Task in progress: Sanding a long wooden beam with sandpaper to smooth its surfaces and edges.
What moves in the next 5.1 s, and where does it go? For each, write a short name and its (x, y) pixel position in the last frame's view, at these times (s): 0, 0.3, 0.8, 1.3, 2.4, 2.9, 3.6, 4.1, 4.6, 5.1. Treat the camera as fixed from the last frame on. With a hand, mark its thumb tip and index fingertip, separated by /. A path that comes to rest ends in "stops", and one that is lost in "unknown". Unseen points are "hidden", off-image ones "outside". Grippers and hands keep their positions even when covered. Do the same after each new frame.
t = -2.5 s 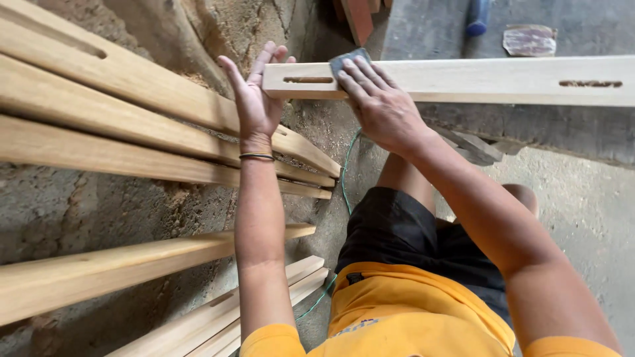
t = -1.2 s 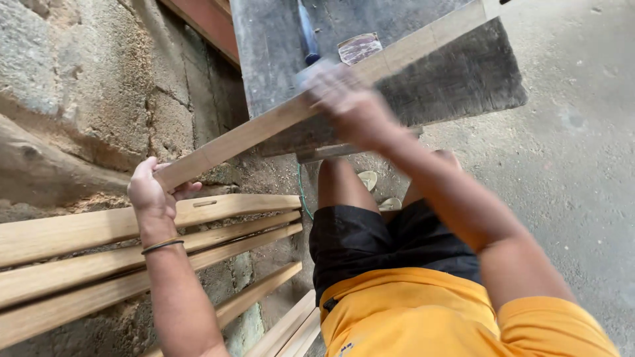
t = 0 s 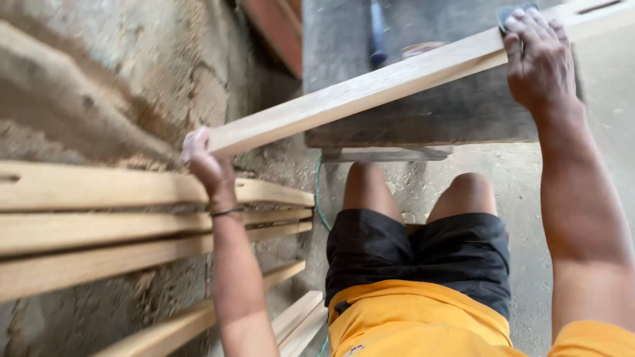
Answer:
pale sanded wooden beam with mortise slots: (461, 60) (478, 67) (512, 96) (466, 99) hidden hidden (449, 92) (424, 109) (432, 106) (453, 98)
blue-gray sandpaper piece: (516, 17) (537, 29) (457, 78) (242, 122) outside (628, 57) (427, 74) (206, 130) (187, 140) (552, 65)
left hand: (205, 134)/(210, 135) (198, 134)/(201, 135) (204, 115)/(213, 130) (191, 124)/(205, 112) unknown
right hand: (504, 37)/(502, 22) (526, 27)/(526, 25) (435, 116)/(437, 87) (251, 160)/(231, 139) outside outside (413, 115)/(410, 90) (227, 166)/(198, 147) (206, 172)/(184, 156) (540, 101)/(535, 73)

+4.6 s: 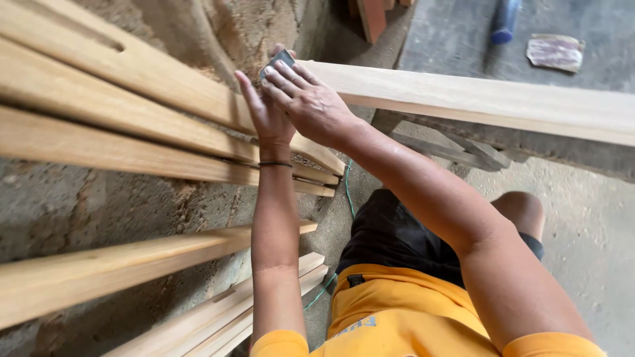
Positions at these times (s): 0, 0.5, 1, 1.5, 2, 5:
pale sanded wooden beam with mortise slots: (561, 109) (594, 107) (592, 89) (556, 89) outside hidden
blue-gray sandpaper piece: (278, 65) outside (429, 54) outside outside (417, 181)
left hand: (240, 76)/(278, 49) (270, 59)/(289, 62) (302, 27)/(298, 56) (297, 36)/(290, 53) (380, 46)/(367, 48) unknown
right hand: (285, 106)/(269, 82) outside (434, 99)/(423, 62) unknown

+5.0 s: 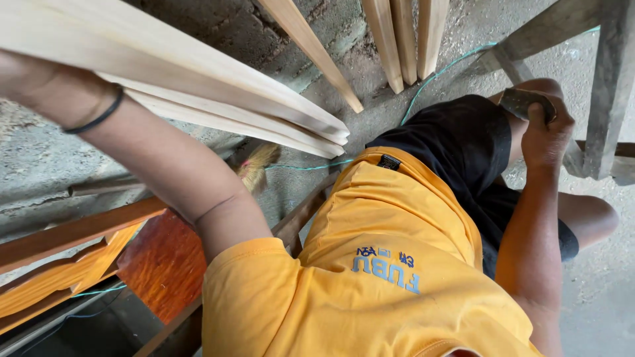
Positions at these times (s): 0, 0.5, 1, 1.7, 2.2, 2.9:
yellowish angled wooden beam: (298, 30) (298, 30) (298, 30) (298, 30) outside outside
blue-gray sandpaper piece: (526, 103) (522, 105) (520, 107) (515, 104) (449, 95) (452, 100)
right hand: (536, 109)/(530, 98) (533, 110)/(527, 100) (532, 111)/(527, 102) (526, 105)/(519, 100) (462, 92)/(455, 92) (464, 96)/(455, 99)

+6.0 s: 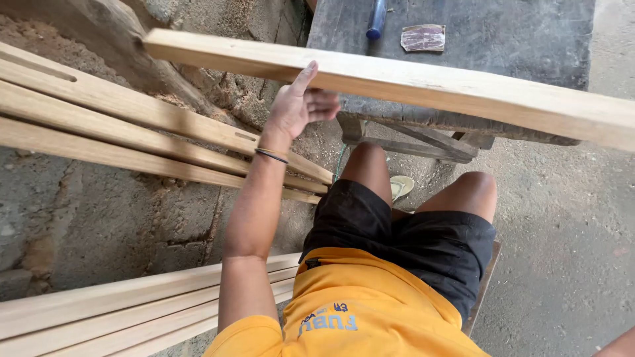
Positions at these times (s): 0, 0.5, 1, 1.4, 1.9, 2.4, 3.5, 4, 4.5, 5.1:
yellowish angled wooden beam: (451, 89) (454, 90) (452, 87) (391, 80) (450, 82) (466, 87) (461, 85) (470, 83) (471, 84) (463, 86)
worn purple-white sandpaper piece: (423, 39) (423, 39) (423, 39) (426, 27) (522, 82) (483, 94) (607, 99) (620, 94) (615, 87) (626, 92)
left hand: (317, 65)/(326, 86) (369, 100)/(350, 56) (371, 98)/(347, 60) (363, 96)/(342, 60) (370, 93)/(349, 57) (378, 93)/(357, 57) (378, 94)/(344, 67) (373, 98)/(349, 65) (373, 97)/(350, 65) (374, 96)/(347, 69)

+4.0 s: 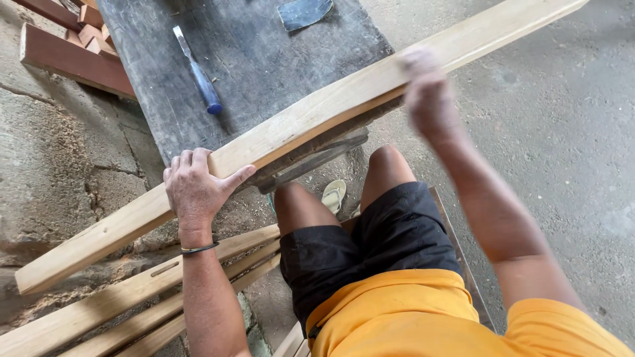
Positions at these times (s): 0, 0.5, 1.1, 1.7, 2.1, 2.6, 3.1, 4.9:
worn purple-white sandpaper piece: (417, 61) (410, 58) (419, 59) (481, 24) outside (500, 8) outside hidden
right hand: (419, 77)/(399, 65) (408, 74)/(394, 61) (430, 67)/(408, 59) (492, 44)/(466, 20) outside (505, 13)/(469, 28) (567, 11)/outside unknown

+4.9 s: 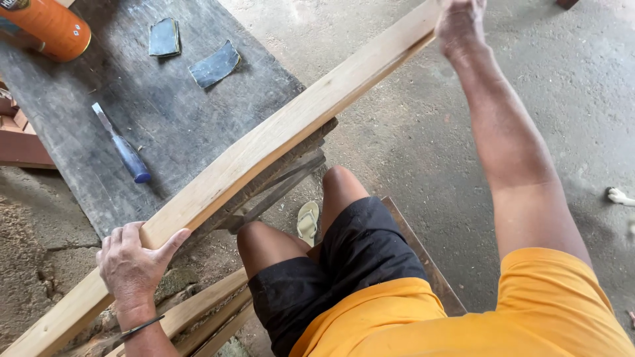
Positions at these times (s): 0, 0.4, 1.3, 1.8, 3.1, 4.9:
yellowish angled wooden beam: (248, 157) (249, 156) (250, 156) (246, 160) (233, 167) (256, 149)
worn purple-white sandpaper piece: hidden hidden (448, 16) hidden (304, 100) (275, 141)
left hand: (185, 236)/(142, 232) (185, 235)/(141, 231) (184, 235)/(139, 228) (186, 235)/(139, 228) (183, 235)/(140, 230) (234, 201)/(195, 174)

